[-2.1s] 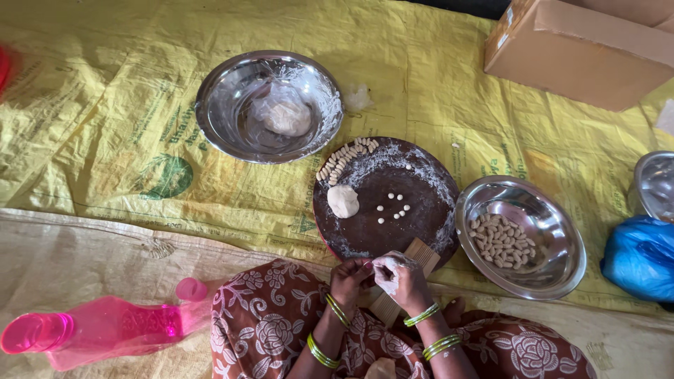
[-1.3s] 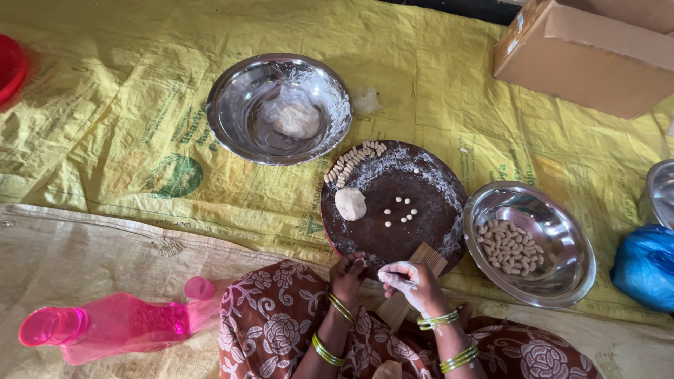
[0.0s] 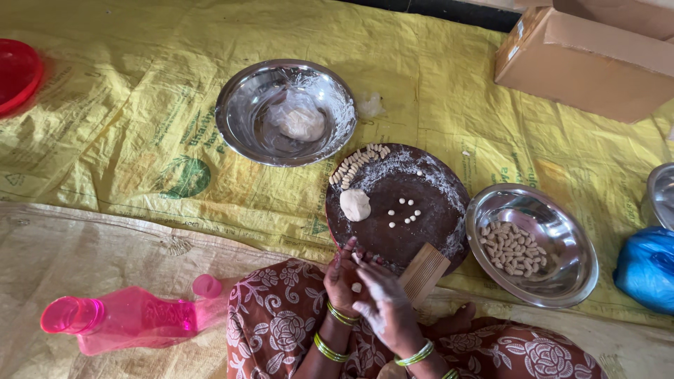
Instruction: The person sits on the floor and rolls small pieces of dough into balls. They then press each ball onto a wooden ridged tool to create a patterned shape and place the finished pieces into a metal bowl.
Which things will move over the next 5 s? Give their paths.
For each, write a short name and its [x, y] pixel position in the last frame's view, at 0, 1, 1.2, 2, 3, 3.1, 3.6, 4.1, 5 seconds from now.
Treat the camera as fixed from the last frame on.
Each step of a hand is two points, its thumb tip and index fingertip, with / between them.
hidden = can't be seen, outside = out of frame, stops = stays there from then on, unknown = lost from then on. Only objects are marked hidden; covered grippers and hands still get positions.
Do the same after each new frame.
small dough ball: [356, 287] hidden hidden hidden [356, 289] [358, 292] [384, 283] [419, 235] [414, 212]
left hand: [334, 256]/[355, 239] [325, 260]/[361, 253] [310, 261]/[345, 248] [311, 261]/[342, 245] [322, 260]/[358, 244] [321, 255]/[358, 240] [362, 257]/[363, 243] [374, 261]/[375, 253] [387, 265]/[385, 256]
right hand: [354, 307]/[360, 272] [355, 316]/[357, 270] [358, 324]/[355, 277] [371, 309]/[350, 289] [375, 297]/[363, 275] [366, 299]/[363, 278] [391, 286]/[384, 280] [418, 236]/[417, 233] [390, 272]/[390, 250]

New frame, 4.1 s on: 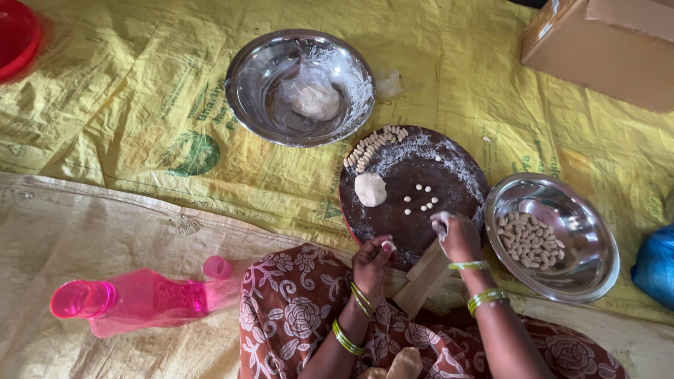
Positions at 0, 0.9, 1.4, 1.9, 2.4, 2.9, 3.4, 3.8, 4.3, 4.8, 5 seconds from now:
small dough ball: [435, 221] [431, 198] stops
small dough ball: hidden hidden hidden hidden [416, 251] [372, 262] hidden hidden hidden hidden [385, 269]
small dough ball: hidden hidden hidden hidden [388, 239] [352, 234] [348, 233] [342, 235] [346, 237] [353, 238] [358, 239]
left hand: [388, 245]/[389, 238] [401, 250]/[400, 240] [422, 259]/[422, 244] [410, 255]/[410, 249] [384, 238]/[390, 230] [347, 233]/[367, 208] [343, 231]/[370, 205] [338, 235]/[358, 212] [341, 239]/[362, 215] [344, 238]/[366, 214] [352, 236]/[367, 223]
right hand: [433, 221]/[432, 218] [406, 258]/[407, 235] [425, 257]/[420, 250] [423, 255]/[420, 260] [437, 260]/[422, 254] [376, 316]/[375, 269] [360, 315]/[372, 264] [369, 297]/[373, 258] [369, 293]/[372, 260] [378, 283]/[373, 278] [386, 275]/[385, 267]

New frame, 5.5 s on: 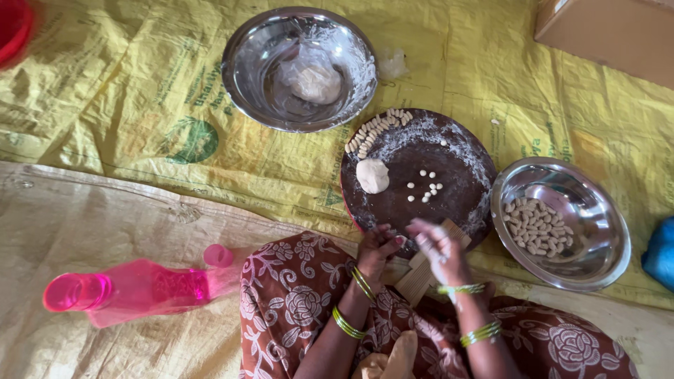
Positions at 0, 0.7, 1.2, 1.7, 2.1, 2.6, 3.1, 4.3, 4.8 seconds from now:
small dough ball: [399, 237] [418, 211] stops
small dough ball: [398, 241] hidden hidden hidden hidden hidden [376, 264] [395, 210] [395, 210]
left hand: [401, 240]/[392, 228] [333, 219]/[370, 205] [325, 224]/[357, 201] [342, 224]/[377, 213] [326, 229]/[366, 206] [329, 226]/[372, 204] [328, 227]/[369, 201] [383, 239]/[374, 226] [408, 278]/[402, 274]
right hand: [419, 236]/[414, 224] [378, 268]/[367, 257] [383, 278]/[366, 255] [382, 268]/[373, 244] [380, 274]/[365, 256] [377, 276]/[367, 267] [382, 270]/[382, 254] [448, 236]/[451, 232] [447, 245]/[449, 240]

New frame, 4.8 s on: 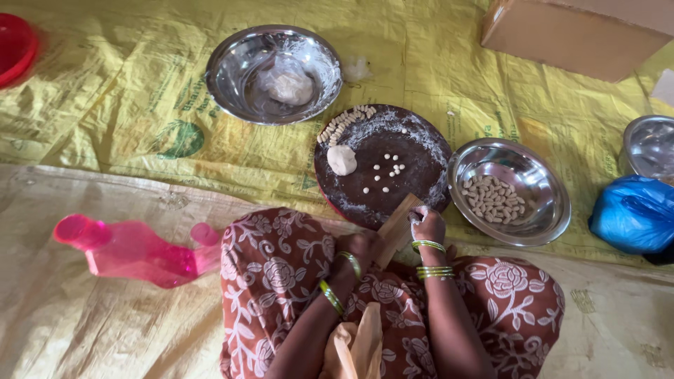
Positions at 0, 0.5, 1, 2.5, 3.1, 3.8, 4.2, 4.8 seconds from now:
small dough ball: [385, 189] [385, 189] [385, 189] [419, 192] [404, 208] [396, 214] [396, 210] [401, 207]
left hand: [378, 244]/[373, 243] [394, 262]/[387, 250] [376, 292]/[369, 278] [379, 248]/[376, 250] [384, 250]/[385, 250] [381, 238]/[385, 243] [382, 237]/[381, 244] [384, 233]/[385, 239]
right hand: [411, 213]/[413, 209] [398, 222]/[408, 222] [412, 205]/[413, 204] [425, 192]/[421, 196] [404, 206]/[404, 206] [393, 216]/[401, 203] [394, 211]/[401, 196] [403, 203]/[406, 202]

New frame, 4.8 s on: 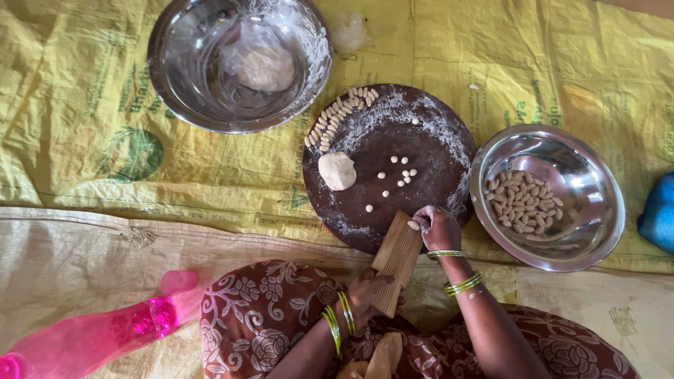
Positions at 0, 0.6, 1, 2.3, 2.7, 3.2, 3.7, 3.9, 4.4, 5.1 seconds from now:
small dough ball: [413, 224] [414, 222] [461, 203] hidden hidden hidden hidden hidden hidden hidden
small dough ball: [369, 208] [369, 208] [369, 208] [408, 243] [405, 237] [408, 226] [414, 221] [433, 217] hidden hidden
small dough ball: [385, 194] [385, 194] [385, 194] [385, 194] [385, 194] [385, 194] [385, 194] [385, 194] [388, 199] [407, 244]
right hand: [415, 218]/[418, 215] [410, 221]/[413, 217] [462, 199]/[460, 197] [406, 243]/[409, 239] [403, 239]/[409, 230] [407, 225]/[415, 213] [415, 214]/[424, 220] [431, 214]/[436, 211] [392, 203]/[392, 194] [410, 245]/[411, 240]

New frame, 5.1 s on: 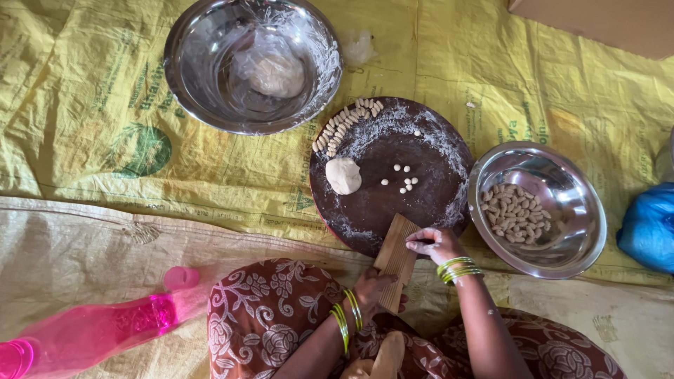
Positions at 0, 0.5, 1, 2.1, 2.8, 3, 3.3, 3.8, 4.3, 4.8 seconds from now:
small dough ball: [409, 244] [405, 246] [406, 230] [493, 198] hidden hidden hidden hidden hidden hidden
small dough ball: [402, 191] [402, 191] [402, 191] [402, 191] [418, 219] [410, 239] [404, 242] [403, 237] [406, 230] [404, 226]
right hand: [410, 247]/[411, 243] [402, 245]/[409, 238] [404, 228]/[416, 216] [488, 211]/[496, 198] [415, 218]/[420, 213] [411, 241]/[412, 239] [403, 244]/[411, 239] [400, 237]/[408, 233] [405, 228]/[414, 223] [406, 228]/[410, 226]

